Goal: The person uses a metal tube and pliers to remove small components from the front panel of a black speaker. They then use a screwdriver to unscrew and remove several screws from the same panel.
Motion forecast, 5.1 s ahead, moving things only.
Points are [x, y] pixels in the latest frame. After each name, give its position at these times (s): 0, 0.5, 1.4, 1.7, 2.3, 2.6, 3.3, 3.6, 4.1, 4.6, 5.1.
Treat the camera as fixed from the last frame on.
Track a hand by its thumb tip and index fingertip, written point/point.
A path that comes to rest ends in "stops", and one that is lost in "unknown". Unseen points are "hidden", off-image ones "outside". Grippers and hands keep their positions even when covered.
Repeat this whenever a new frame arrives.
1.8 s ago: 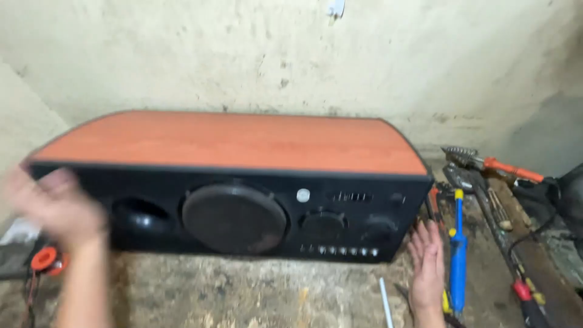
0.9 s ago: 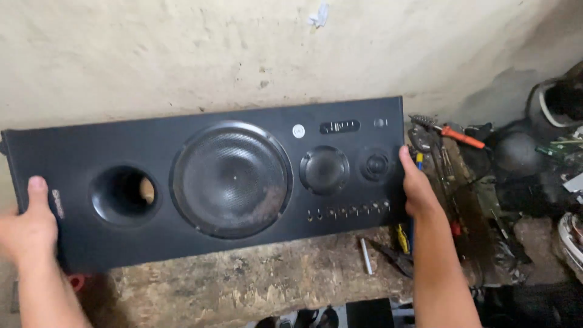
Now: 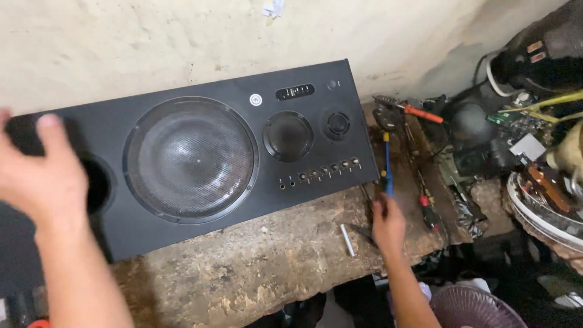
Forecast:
silver metal tube: [348, 240] [348, 240] [348, 240] [347, 238] [402, 192] [388, 167] [351, 156] [349, 157] [346, 159] stops
left hand: [43, 120]/[7, 113] [282, 90]/[256, 77] [288, 87]/[267, 67] [290, 86]/[271, 67] [290, 87]/[273, 67] [291, 86]/[274, 66] [287, 89]/[266, 67] stops
right hand: [377, 204]/[379, 195] [369, 247]/[377, 225] [362, 241]/[374, 236] [343, 249]/[352, 245] [407, 197]/[410, 191] [391, 172]/[393, 161] [347, 165]/[360, 159] [372, 166]/[360, 171] [342, 161]/[359, 159] [350, 161]/[350, 160] [349, 165]/[353, 163]

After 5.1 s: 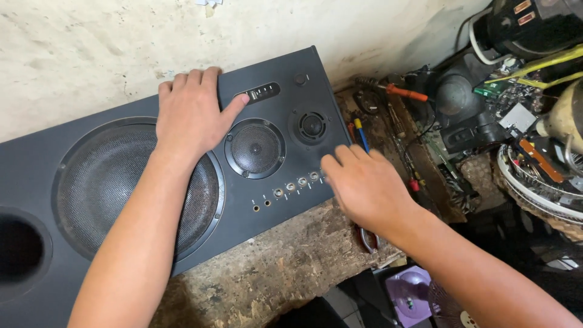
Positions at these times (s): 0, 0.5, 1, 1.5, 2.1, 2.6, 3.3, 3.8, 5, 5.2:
silver metal tube: [325, 171] [325, 171] [326, 171] [326, 171] [327, 172] hidden hidden [358, 163] hidden hidden
right hand: [330, 177]/[335, 173] [331, 170]/[344, 177] [332, 170]/[341, 177] [331, 177]/[330, 170] [336, 166]/[350, 178] [330, 177]/[328, 172] [333, 179]/[331, 173] [361, 163]/[360, 160] [341, 169]/[343, 170] [339, 167]/[354, 171]

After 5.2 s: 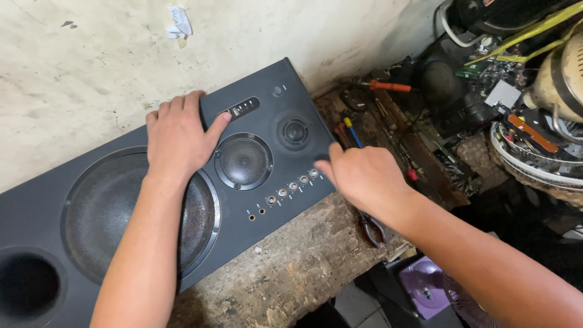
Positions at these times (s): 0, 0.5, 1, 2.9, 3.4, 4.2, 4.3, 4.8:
silver metal tube: hidden [325, 163] hidden hidden [346, 163] [185, 207] [193, 202] [197, 207]
dark-handled needle-nose pliers: [370, 227] [370, 227] [370, 227] [370, 227] [370, 227] [370, 227] [365, 216] [367, 219]
right hand: [323, 168]/[339, 169] [325, 159]/[346, 173] [336, 169]/[352, 166] [327, 167]/[341, 161] [350, 171]/[346, 146] [375, 239]/[378, 215] [375, 239]/[375, 211] [370, 221]/[372, 225]

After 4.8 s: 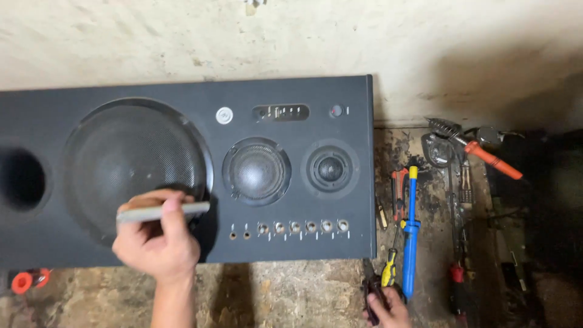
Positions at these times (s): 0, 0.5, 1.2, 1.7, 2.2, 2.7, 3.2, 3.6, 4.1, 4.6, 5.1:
silver metal tube: [162, 212] [164, 213] [166, 216] [212, 251] [245, 262] [247, 258] hidden hidden hidden hidden [248, 266]
dark-handled needle-nose pliers: [373, 287] [371, 290] [393, 296] outside [341, 327] [327, 293] [310, 322] [310, 322] [310, 322] [310, 322] [326, 300]
left hand: [170, 194]/[171, 206] [171, 196]/[164, 208] [170, 216]/[169, 207] [216, 259]/[224, 239] [247, 263]/[250, 251] [249, 262]/[253, 251] [250, 252]/[242, 252] [249, 256]/[246, 251] [250, 254]/[249, 246] [252, 252]/[244, 256] [252, 274]/[246, 250]
right hand: [374, 292]/[374, 297] [363, 291]/[370, 288] [382, 315]/[377, 310] outside outside [322, 314]/[333, 298] [249, 253]/[261, 254] [241, 262]/[256, 261] [250, 260]/[266, 255] [258, 257]/[271, 254] [319, 318]/[339, 309]

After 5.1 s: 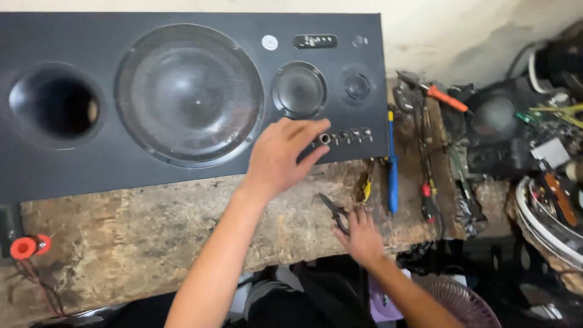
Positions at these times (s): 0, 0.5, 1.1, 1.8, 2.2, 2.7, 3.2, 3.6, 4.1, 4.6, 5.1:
dark-handled needle-nose pliers: [338, 214] [384, 203] [367, 152] [365, 142] [364, 136] [353, 145] [360, 167] [351, 133] [387, 145] [317, 194] [330, 193]
left hand: [325, 147]/[324, 125] [317, 143]/[315, 135] [319, 147]/[319, 135] [368, 174]/[361, 136] [351, 134]/[354, 107] [340, 167]/[345, 105] [349, 151]/[340, 130] [316, 151]/[307, 156] [324, 147]/[320, 143] [337, 147]/[321, 133] [337, 150]/[322, 137]
right hand: [334, 229]/[349, 220] [381, 215]/[383, 214] [376, 166]/[418, 181] [322, 115]/[362, 117] [345, 116]/[384, 90] [363, 155]/[325, 158] [337, 174]/[376, 118] [333, 164]/[315, 162] [462, 121]/[403, 120] [314, 194]/[318, 202] [347, 183]/[342, 182]

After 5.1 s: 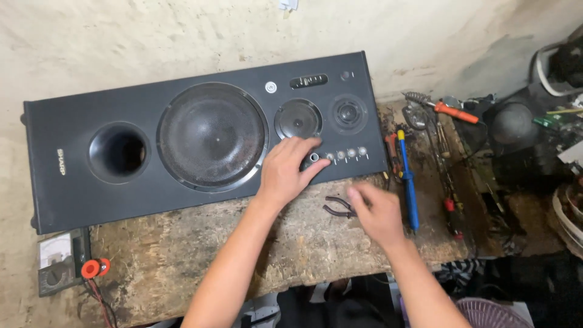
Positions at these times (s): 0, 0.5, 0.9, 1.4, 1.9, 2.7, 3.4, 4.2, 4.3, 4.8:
silver metal tube: [313, 158] [311, 155] hidden hidden hidden [346, 140] [366, 189] hidden hidden hidden
dark-handled needle-nose pliers: [342, 209] [342, 209] [342, 209] [342, 209] [342, 209] [342, 209] [342, 209] [395, 158] [378, 140] [348, 139]
left hand: [329, 163]/[314, 152] [320, 156]/[322, 153] [310, 162]/[313, 163] [313, 163]/[307, 164] [311, 162]/[312, 159] [306, 169]/[303, 138] [305, 152]/[304, 140] [270, 102]/[267, 87] [259, 84]/[247, 65] [259, 88]/[249, 74]
right hand: [347, 193]/[343, 193] [306, 153]/[322, 151] [309, 157]/[319, 159] [308, 162]/[310, 160] [304, 162]/[309, 157] [352, 148]/[351, 136] [361, 201]/[366, 190] [406, 148]/[385, 155] [389, 137]/[369, 133] [347, 137]/[334, 139]

